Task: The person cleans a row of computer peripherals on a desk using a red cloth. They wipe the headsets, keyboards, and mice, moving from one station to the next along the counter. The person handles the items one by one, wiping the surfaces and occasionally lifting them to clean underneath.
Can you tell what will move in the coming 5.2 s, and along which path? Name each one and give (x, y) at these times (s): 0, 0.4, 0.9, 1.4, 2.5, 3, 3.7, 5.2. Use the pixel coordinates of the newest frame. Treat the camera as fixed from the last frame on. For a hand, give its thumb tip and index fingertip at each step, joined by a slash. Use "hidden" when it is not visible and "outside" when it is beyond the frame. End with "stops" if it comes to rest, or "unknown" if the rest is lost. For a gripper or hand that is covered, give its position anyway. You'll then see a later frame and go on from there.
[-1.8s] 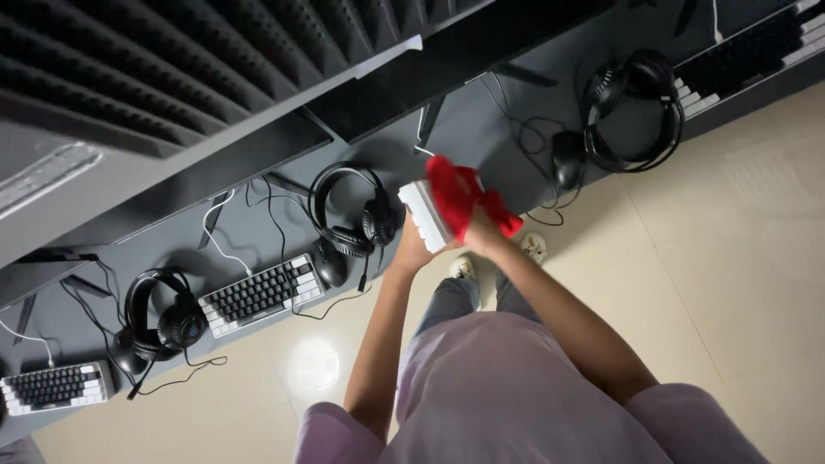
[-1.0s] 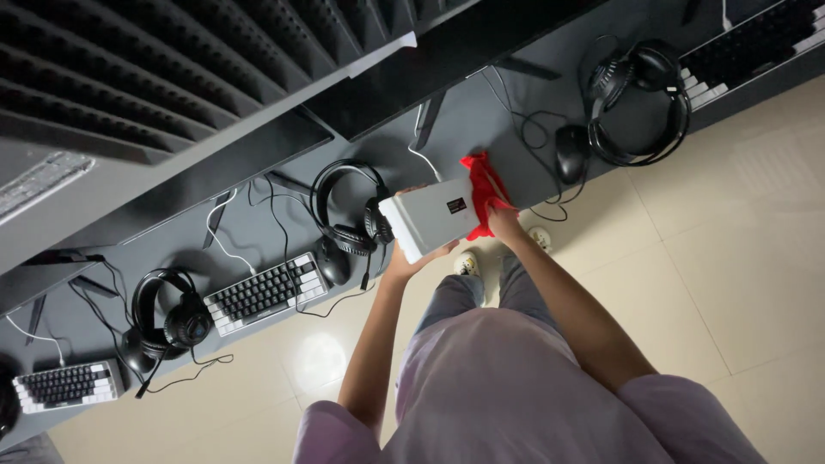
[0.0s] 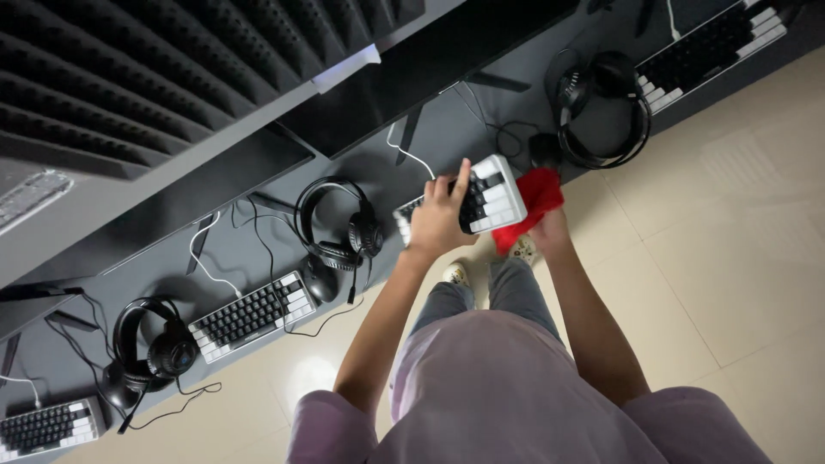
red cloth: (532, 206) (572, 183) (538, 177) (515, 162) (490, 164) (482, 193) (491, 197) (570, 161)
black and white keyboard: (462, 204) (478, 200) (509, 169) stops
white keyboard cable: (392, 144) (392, 144) (414, 136) (485, 125) (479, 112) (484, 133) (477, 103) (354, 185)
left hand: (476, 239)/(465, 159) (481, 230)/(470, 166) (455, 153)/(422, 138) (489, 165)/(489, 163) (453, 159)/(452, 153) (484, 106)/(487, 105) (474, 122)/(472, 113) (484, 157)/(481, 158)
right hand: (544, 184)/(528, 177) (603, 170)/(579, 157) (571, 155)/(537, 148) (526, 115)/(493, 120) (478, 132)/(477, 132) (478, 182)/(471, 174) (468, 154)/(467, 137) (593, 124)/(569, 121)

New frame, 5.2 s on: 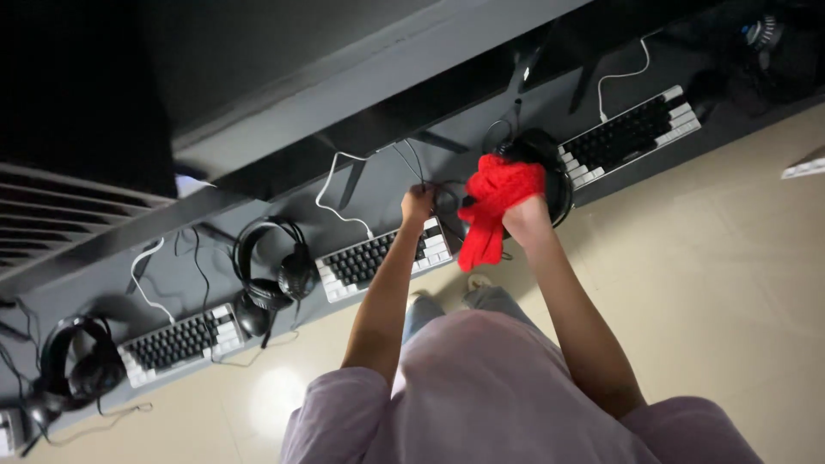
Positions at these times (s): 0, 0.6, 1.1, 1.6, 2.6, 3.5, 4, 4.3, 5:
red cloth: (495, 204) (428, 211) (419, 212) (429, 259) (459, 266) (454, 243) (438, 229) (424, 242) (428, 239)
left hand: (433, 189)/(431, 189) (417, 223)/(421, 216) (392, 227)/(389, 217) (400, 221)/(408, 218) (329, 212)/(343, 201) (323, 228)/(342, 220) (423, 235)/(410, 208) (389, 210)/(401, 211) (411, 213)/(406, 200)
right hand: (517, 172)/(495, 167) (388, 152)/(387, 152) (399, 167)/(396, 171) (430, 245)/(422, 241) (470, 261)/(462, 252) (460, 240)/(451, 228) (432, 212)/(428, 203) (423, 231)/(414, 211) (426, 203)/(421, 192)

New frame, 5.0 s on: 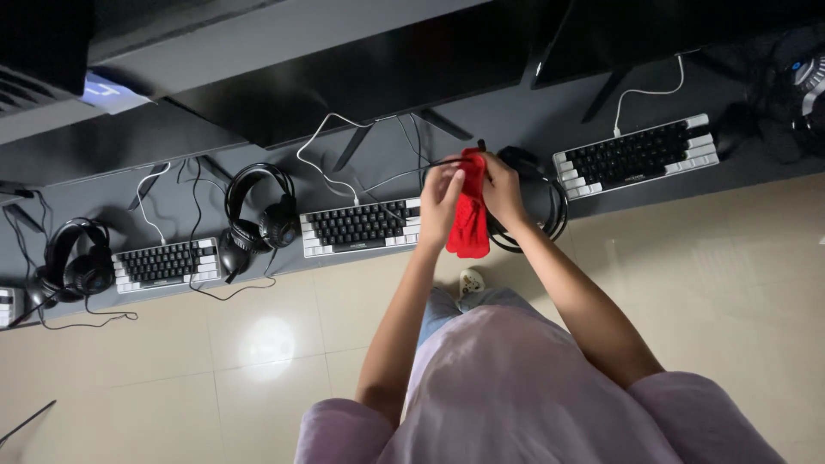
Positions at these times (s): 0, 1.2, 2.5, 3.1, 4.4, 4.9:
red cloth: (469, 206) (468, 202) (448, 166) (439, 174) (466, 182) (427, 212)
left hand: (461, 174)/(458, 161) (421, 165)/(427, 166) (399, 129)/(403, 126) (412, 155)/(412, 149) (411, 174)/(414, 164) (379, 140)/(382, 141)
right hand: (475, 169)/(472, 156) (485, 148)/(479, 139) (461, 122)/(440, 120) (397, 109)/(393, 110) (492, 139)/(470, 136) (414, 191)/(417, 181)

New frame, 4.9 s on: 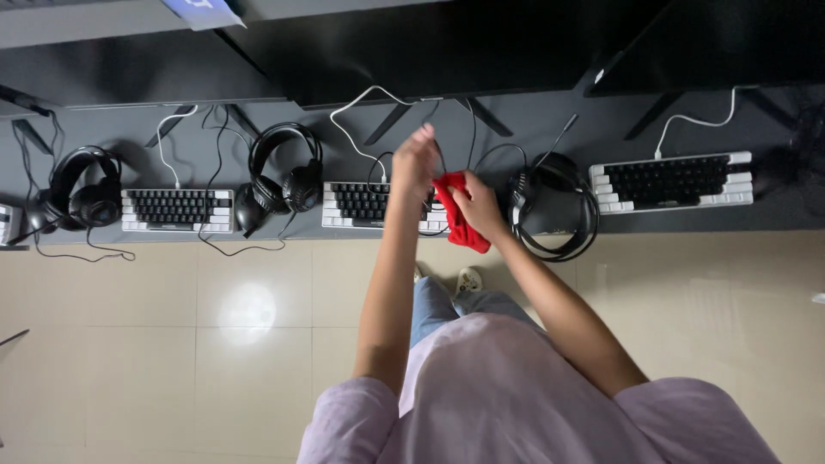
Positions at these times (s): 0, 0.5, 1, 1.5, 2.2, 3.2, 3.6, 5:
red cloth: (460, 211) (464, 209) (465, 207) (468, 199) (474, 183) (455, 184) (470, 190) (533, 230)
black wired mouse: hidden hidden hidden hidden (455, 172) (455, 174) (455, 175) (485, 170)
left hand: (426, 130)/(428, 131) (426, 156)/(437, 144) (448, 155)/(464, 139) (460, 116)/(474, 111) (454, 191)/(442, 174) (447, 171)/(466, 160) (436, 151)/(423, 141) (486, 158)/(472, 146)
right hand: (452, 188)/(456, 179) (468, 173)/(468, 164) (464, 163)/(464, 155) (474, 163)/(475, 150) (490, 142)/(493, 128) (458, 176)/(452, 150) (475, 167)/(462, 157) (565, 226)/(545, 210)

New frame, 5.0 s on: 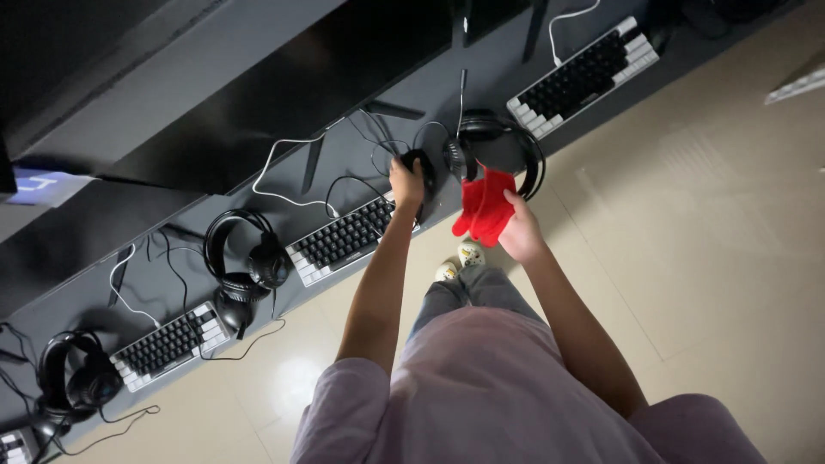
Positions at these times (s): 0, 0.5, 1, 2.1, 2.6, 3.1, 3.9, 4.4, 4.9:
red cloth: (485, 206) (486, 214) (499, 224) (547, 189) (468, 225) (476, 222) (483, 185) (491, 224) (460, 262)
black wired mouse: (418, 173) (443, 252) (443, 252) (443, 252) (443, 252) (443, 252) (443, 252) (451, 250) (459, 247)
black headset with microphone: (495, 151) (495, 151) (495, 151) (457, 122) (446, 141) (425, 164) (420, 179) stops
left hand: (416, 158)/(399, 154) (476, 205)/(473, 198) (500, 179)/(496, 174) (476, 142)/(471, 145) (460, 136)/(462, 130) (434, 126)/(438, 136) (401, 241)/(406, 235) (411, 232)/(397, 234) (405, 225)/(413, 226)
right hand: (510, 189)/(486, 183) (521, 193)/(503, 191) (497, 234)/(488, 210) (544, 209)/(524, 183) (462, 191)/(457, 168) (474, 208)/(471, 167) (490, 161)/(475, 159) (495, 193)/(484, 200) (460, 248)/(437, 232)

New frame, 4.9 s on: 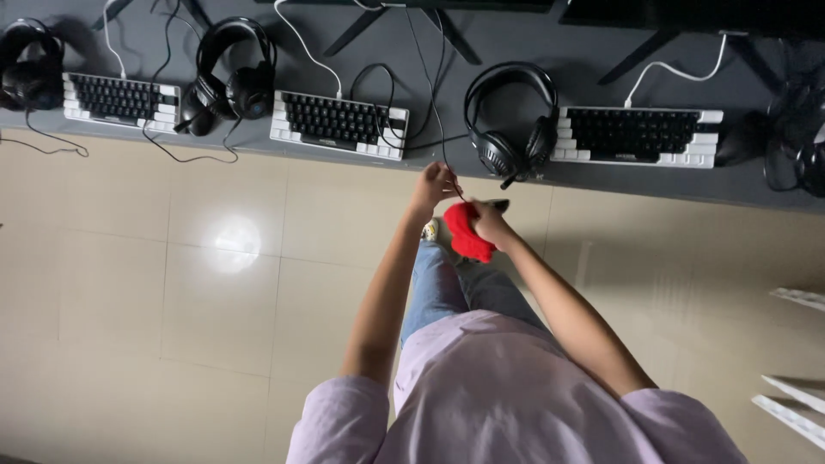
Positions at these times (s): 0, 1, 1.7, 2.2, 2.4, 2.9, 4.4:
red cloth: (467, 232) (458, 204) (549, 211) (583, 182) (566, 182) (524, 177) (500, 194)
black wired mouse: (494, 206) (414, 150) (440, 133) (440, 133) (440, 133) (440, 133) hidden
black headset with microphone: (511, 120) (511, 120) (511, 120) (497, 108) (549, 80) (566, 40) (638, 51)
left hand: (444, 166)/(450, 172) (433, 150)/(410, 143) (459, 121)/(440, 96) (519, 145)/(495, 143) (525, 134)/(516, 118) (543, 120)/(536, 72) (537, 99)/(563, 99)
right hand: (476, 220)/(466, 193) (476, 188)/(461, 183) (610, 197)/(564, 174) (562, 192)/(577, 159) (576, 177)/(547, 173) (535, 167)/(536, 154) (521, 150)/(524, 138)

